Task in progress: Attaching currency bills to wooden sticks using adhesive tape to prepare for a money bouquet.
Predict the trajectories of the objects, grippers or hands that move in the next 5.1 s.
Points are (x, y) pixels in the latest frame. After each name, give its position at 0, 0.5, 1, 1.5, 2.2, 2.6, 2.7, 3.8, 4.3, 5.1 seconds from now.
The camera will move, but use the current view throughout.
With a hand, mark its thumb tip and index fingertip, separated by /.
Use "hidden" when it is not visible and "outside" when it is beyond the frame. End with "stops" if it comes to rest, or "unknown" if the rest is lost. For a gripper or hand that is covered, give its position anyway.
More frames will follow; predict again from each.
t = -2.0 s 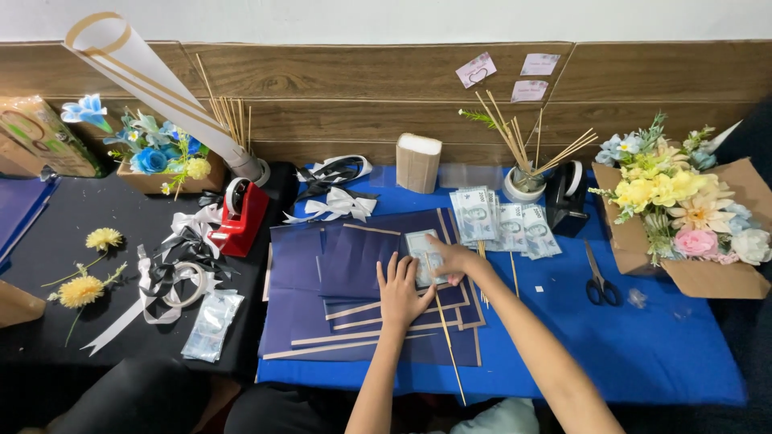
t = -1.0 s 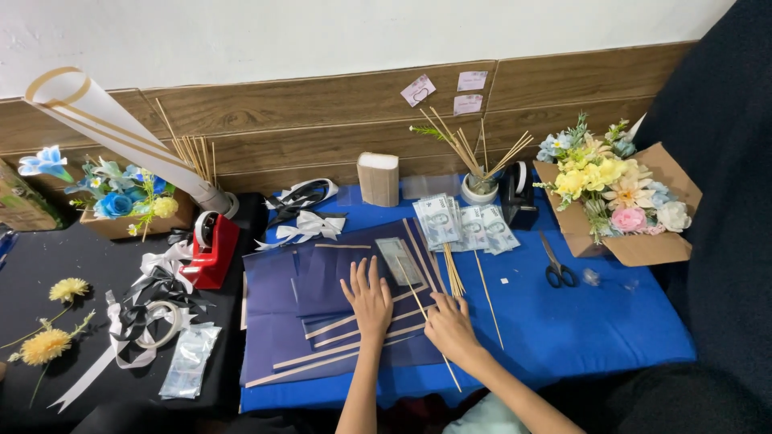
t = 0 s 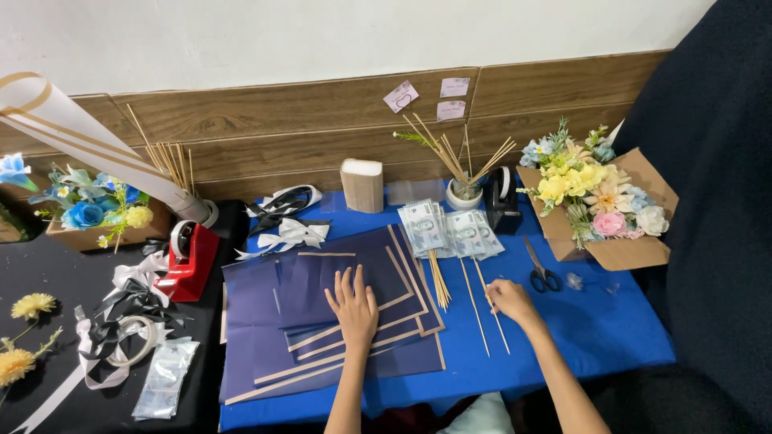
pale blue banknote: hidden hidden (480, 231) (488, 229) (379, 272) (383, 278) (383, 278) (383, 278) (382, 274) (383, 270)
thin wooden stick: hidden hidden hidden hidden hidden hidden hidden (428, 322) (416, 340) (413, 344)
left hand: (367, 289)/(360, 268) (368, 288)/(361, 268) (371, 293)/(370, 289) (371, 292)/(370, 289) (376, 287)/(369, 275) (383, 293)/(371, 278) stops
right hand: (489, 291)/(485, 295) (473, 286)/(472, 290) (489, 243)/(487, 236) (488, 243)/(502, 243) (387, 304)/(385, 291) (430, 245)/(424, 240) (461, 199)/(454, 192) (399, 274)/(396, 268) (395, 292)/(390, 286) (394, 297)/(389, 289)

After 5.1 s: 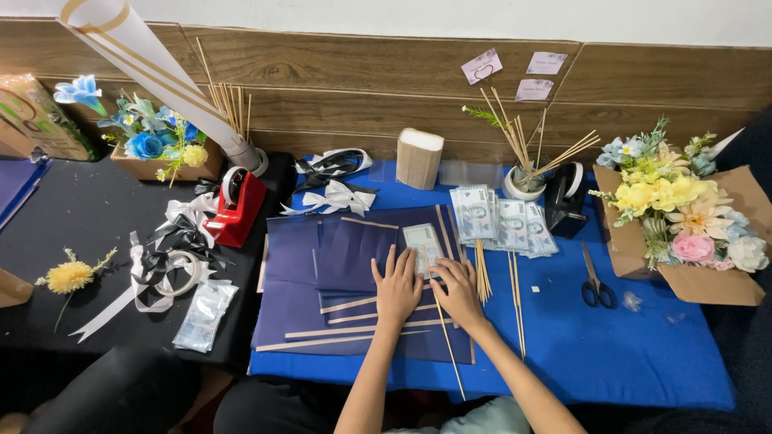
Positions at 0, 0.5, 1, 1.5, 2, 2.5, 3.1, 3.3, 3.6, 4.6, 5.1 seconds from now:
right hand: (431, 278)/(428, 269) (432, 279)/(430, 272) (470, 254)/(464, 245) (581, 211)/(583, 206) (574, 200)/(574, 203) (566, 219)/(568, 221) (541, 248)/(536, 243) (478, 244)/(474, 236) (435, 245)/(419, 213) (425, 248)/(412, 212) (427, 249)/(429, 214)

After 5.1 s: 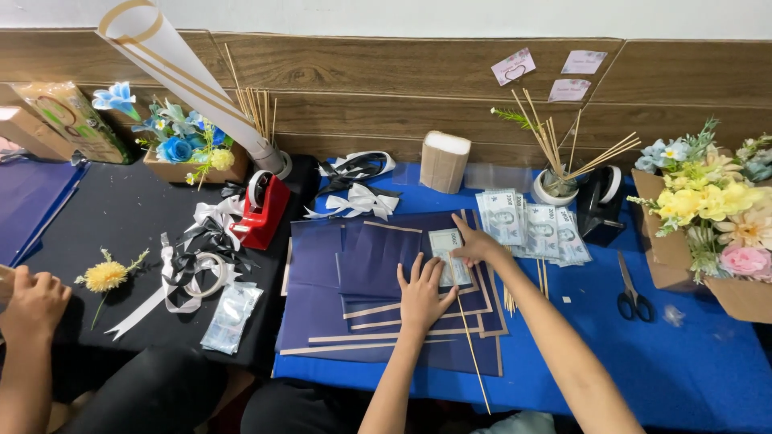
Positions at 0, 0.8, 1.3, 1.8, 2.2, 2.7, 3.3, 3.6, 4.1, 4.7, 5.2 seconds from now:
left hand: (457, 286)/(444, 264) (445, 281)/(446, 263) (442, 281)/(442, 262) (441, 281)/(442, 262) (443, 280)/(443, 262) (464, 290)/(444, 262) stops
right hand: (451, 255)/(453, 218) (615, 226)/(631, 217) (609, 207)/(612, 207) (601, 222)/(602, 225) (610, 240)/(611, 244) (497, 267)/(489, 259) (462, 272)/(442, 236) (456, 271)/(437, 235) (453, 274)/(449, 236) (454, 257)/(461, 224) (447, 247)/(458, 215)

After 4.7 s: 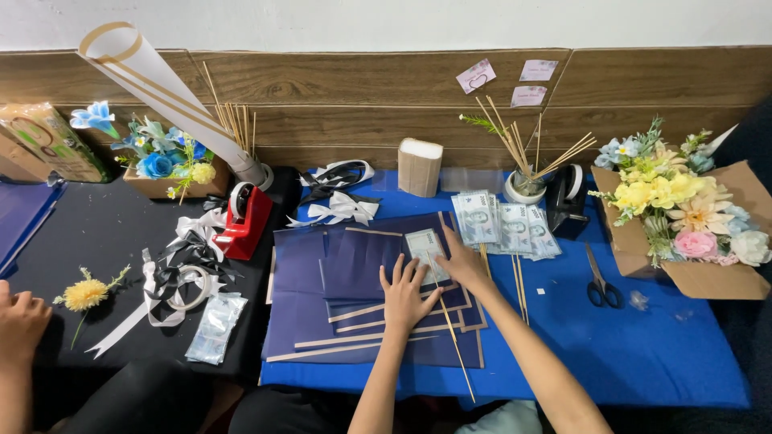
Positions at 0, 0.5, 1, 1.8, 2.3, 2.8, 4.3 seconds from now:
pale blue banknote: (427, 257) (427, 257) (427, 257) (427, 257) (431, 255) (479, 222) (517, 226)
thin wooden stick: (451, 330) (451, 330) (451, 330) (458, 323) (464, 333) (516, 310) hidden
left hand: (443, 289)/(427, 267) (441, 286)/(432, 271) (441, 286)/(432, 275) (420, 273)/(420, 254) (418, 274)/(416, 256) (425, 276)/(415, 254) (434, 277)/(420, 268)
right hand: (433, 257)/(439, 225) (428, 249)/(437, 218) (421, 251)/(431, 222) (454, 336)/(466, 339) (471, 363)/(478, 357) (523, 345)/(520, 353) (543, 242)/(539, 239)

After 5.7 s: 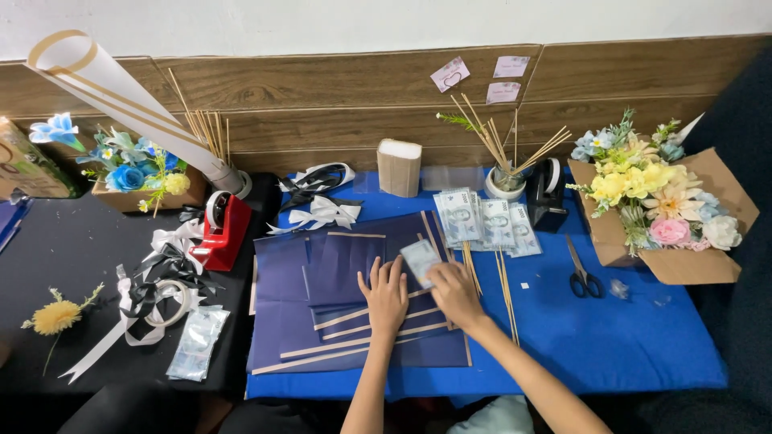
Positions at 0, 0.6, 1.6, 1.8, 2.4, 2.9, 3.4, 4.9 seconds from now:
pale blue banknote: (423, 263) (416, 267) (416, 267) (416, 267) (411, 260) stops
thin wooden stick: hidden hidden (499, 90) (474, 241) (452, 331) stops
left hand: (403, 274)/(401, 258) (415, 282)/(407, 267) (415, 280)/(408, 267) (413, 279)/(409, 268) (410, 282)/(408, 268) (410, 281)/(407, 263) (410, 284)/(408, 265) (430, 287)/(418, 268)
right hand: (434, 280)/(426, 278) (499, 191)/(497, 180) (504, 87)/(499, 87) (452, 206)/(446, 206) (426, 285)/(425, 280) (428, 285)/(425, 283) (428, 287)/(425, 284) (559, 199)/(558, 204)

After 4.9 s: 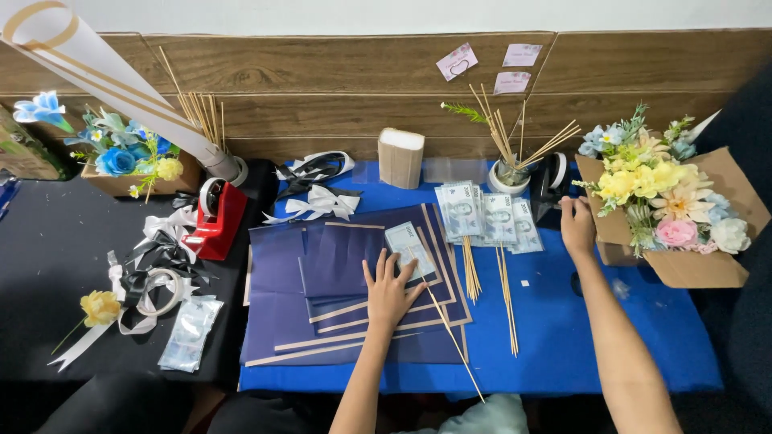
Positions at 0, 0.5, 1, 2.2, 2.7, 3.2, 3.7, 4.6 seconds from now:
left hand: (427, 282)/(415, 263) (427, 282)/(414, 262) (426, 284)/(414, 263) (429, 285)/(406, 261) (427, 285)/(406, 261) (428, 285)/(406, 263) (427, 285)/(405, 263) (409, 275)/(406, 258)
right hand: (563, 196)/(560, 201) (559, 201)/(564, 200) (555, 211)/(559, 215) (419, 247)/(402, 217) (410, 246)/(393, 216) (408, 249)/(404, 216) (411, 250)/(413, 212) (553, 195)/(555, 199)

